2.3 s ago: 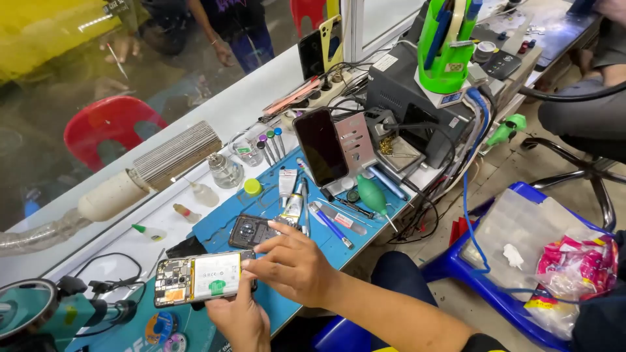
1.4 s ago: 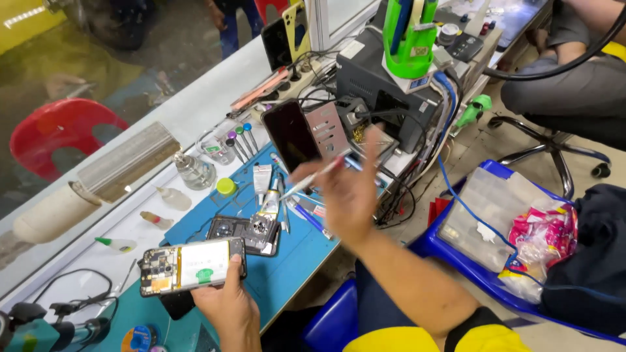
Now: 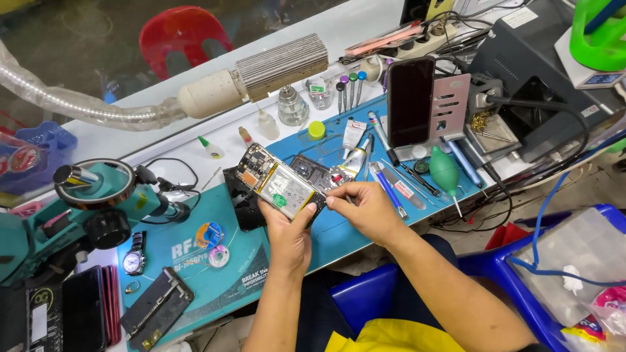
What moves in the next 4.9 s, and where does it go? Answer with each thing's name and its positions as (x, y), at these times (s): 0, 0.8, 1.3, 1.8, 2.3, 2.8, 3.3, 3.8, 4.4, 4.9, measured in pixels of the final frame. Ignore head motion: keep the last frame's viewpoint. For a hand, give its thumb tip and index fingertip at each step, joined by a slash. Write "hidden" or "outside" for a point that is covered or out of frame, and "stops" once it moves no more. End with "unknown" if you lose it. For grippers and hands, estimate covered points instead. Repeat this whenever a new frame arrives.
opened smartphone with exposed battery: (280, 184) (269, 191) (270, 191) (269, 193) (271, 192) (268, 192) (267, 193) (268, 216) stops
silver precision screwdriver with red cap: (340, 192) (345, 190) (342, 195) (337, 195) (344, 190) (341, 192) (329, 201) (320, 214) stops
left hand: (318, 205)/(270, 183) (312, 199)/(250, 195) (317, 198)/(250, 194) (313, 199)/(259, 192) (322, 199)/(253, 194) (313, 199)/(251, 193) (310, 201)/(247, 197) (311, 217)/(256, 224) stops
right hand: (326, 198)/(322, 194) (343, 192)/(356, 164) (337, 197)/(348, 170) (330, 204)/(340, 180) (337, 194)/(356, 160) (335, 198)/(354, 164) (320, 207)/(310, 186) (315, 213)/(308, 204) (311, 211)/(303, 200) (316, 215)/(309, 203)

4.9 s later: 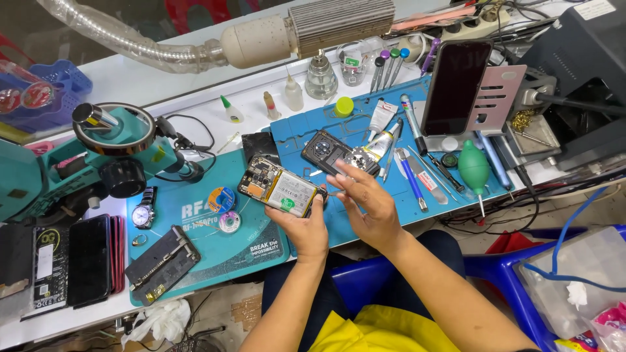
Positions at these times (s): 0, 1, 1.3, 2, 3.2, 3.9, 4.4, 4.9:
opened smartphone with exposed battery: (283, 189) (289, 186) (297, 182) (303, 181) (312, 166) (290, 154) stops
silver precision screwdriver with red cap: (341, 194) (370, 176) (374, 175) (364, 176) (370, 172) (375, 180) (362, 182) (359, 173)
left hand: (325, 196)/(268, 195) (311, 201)/(264, 184) (319, 195)/(317, 183) (315, 192)/(315, 190) (334, 186)/(332, 182) (326, 181)/(309, 152) (326, 183)/(309, 155) (330, 179)/(308, 145)
right hand: (339, 194)/(335, 180) (375, 173)/(376, 157) (383, 170)/(388, 152) (371, 171)/(374, 151) (374, 167)/(397, 136) (373, 181)/(401, 154) (360, 183)/(381, 158) (359, 172)/(351, 153)

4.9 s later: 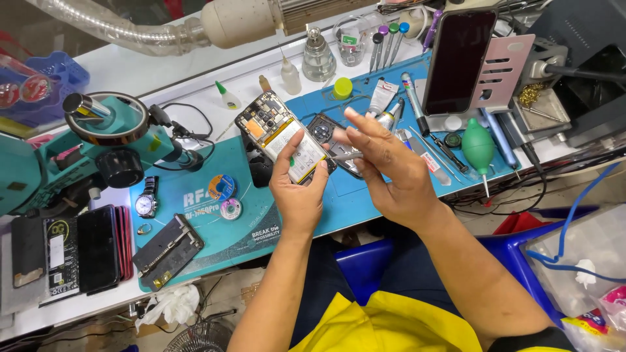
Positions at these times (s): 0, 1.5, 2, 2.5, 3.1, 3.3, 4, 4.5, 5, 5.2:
opened smartphone with exposed battery: (285, 140) (317, 130) (310, 144) (309, 146) (310, 145) (310, 146) (300, 143) (264, 140) (257, 171) (255, 171)
silver precision screwdriver with red cap: (352, 156) (406, 133) (359, 164) (365, 187) (362, 167) (363, 168) (376, 154) (368, 167) (364, 160) (354, 161)
left hand: (326, 163)/(302, 129) (341, 157)/(277, 114) (321, 156)/(268, 123) (327, 156)/(265, 126) (344, 163)/(269, 125) (346, 164)/(268, 125) (310, 159)/(272, 135) (274, 155)/(239, 133) (267, 181)/(235, 168) (265, 177)/(215, 173)
right hand: (352, 155)/(342, 135) (407, 130)/(428, 91) (342, 148)/(332, 146) (340, 180)/(331, 163) (344, 182)/(334, 163) (343, 183)/(335, 167) (368, 156)/(356, 137) (360, 156)/(346, 143) (362, 155)/(371, 122) (357, 155)/(362, 125)

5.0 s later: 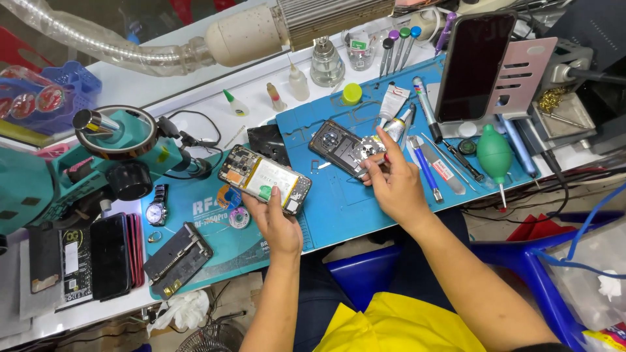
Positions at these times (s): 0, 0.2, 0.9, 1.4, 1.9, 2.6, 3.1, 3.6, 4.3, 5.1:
opened smartphone with exposed battery: (265, 180) (263, 180) (318, 166) (322, 163) (316, 160) (331, 164) stops
silver precision screwdriver with red cap: (373, 168) (363, 169) (390, 158) (387, 162) (382, 168) (388, 166) (383, 169) stops
left hand: (274, 190)/(243, 177) (273, 187)/(223, 182) (329, 176)/(332, 165) (338, 173)/(337, 174) (341, 176)/(341, 172) (331, 169)/(344, 176) (329, 168)/(342, 175) (329, 166)/(344, 175) (331, 164)/(346, 173) (332, 166)/(347, 167)
right hand: (371, 163)/(380, 129) (366, 163)/(371, 133) (396, 147)/(406, 116) (392, 155)/(398, 126) (381, 164)/(399, 125) (389, 162)/(419, 120) (382, 167)/(411, 127) (383, 169)/(409, 130) (380, 172)/(404, 134) (384, 172)/(409, 135)

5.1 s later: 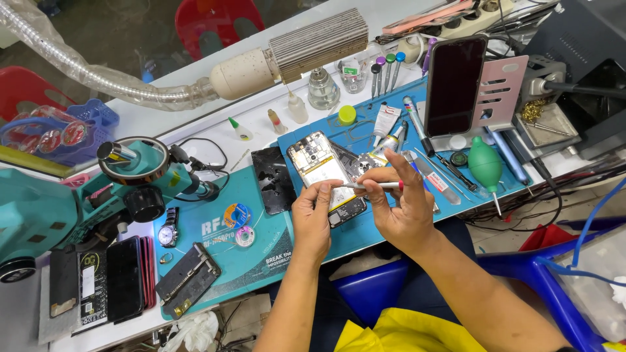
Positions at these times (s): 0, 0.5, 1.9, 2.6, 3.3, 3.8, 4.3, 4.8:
opened smartphone with exposed battery: (326, 178) (302, 170) (294, 197) (289, 200) (289, 199) (275, 203) (274, 204) (297, 193)
silver precision screwdriver with red cap: (374, 185) (364, 201) (342, 211) (336, 207) (334, 211) (374, 186) (346, 190) (361, 177)
left hand: (326, 181)/(341, 182) (276, 190)/(302, 150) (279, 225)/(283, 188) (282, 227)/(276, 194) (283, 225)/(276, 193) (282, 225)/(261, 205) (280, 223)/(262, 206) (308, 199)/(307, 187)
right hand: (372, 184)/(391, 150) (359, 200)/(372, 169) (330, 213)/(325, 202) (332, 209)/(322, 191) (329, 212)/(322, 203) (373, 186)/(383, 173) (343, 191)/(349, 183) (361, 174)/(376, 161)

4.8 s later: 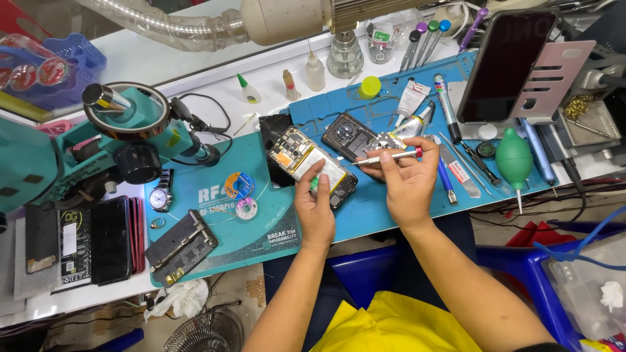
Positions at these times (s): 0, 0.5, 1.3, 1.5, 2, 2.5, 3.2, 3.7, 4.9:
opened smartphone with exposed battery: (312, 167) (319, 167) (321, 168) (322, 168) (331, 168) (315, 155) (314, 154) (311, 156) (271, 163)
silver precision screwdriver with red cap: (386, 157) (375, 164) (374, 165) (374, 168) (384, 175) (389, 180) (386, 180) (383, 177) (381, 191)
left hand: (324, 176)/(323, 161) (325, 177)/(333, 175) (324, 176)/(332, 180) (329, 178)/(336, 184) (333, 182)/(337, 161) (321, 175)/(287, 141) (323, 179)/(293, 143) (332, 183)/(290, 144) (298, 186)/(248, 151)
right hand: (388, 153)/(406, 141) (377, 159)/(396, 145) (374, 163)/(395, 147) (370, 168)/(390, 150) (380, 175)/(407, 152) (381, 183)/(406, 161) (374, 181)/(386, 158) (377, 175)/(383, 165) (389, 186)/(388, 160)

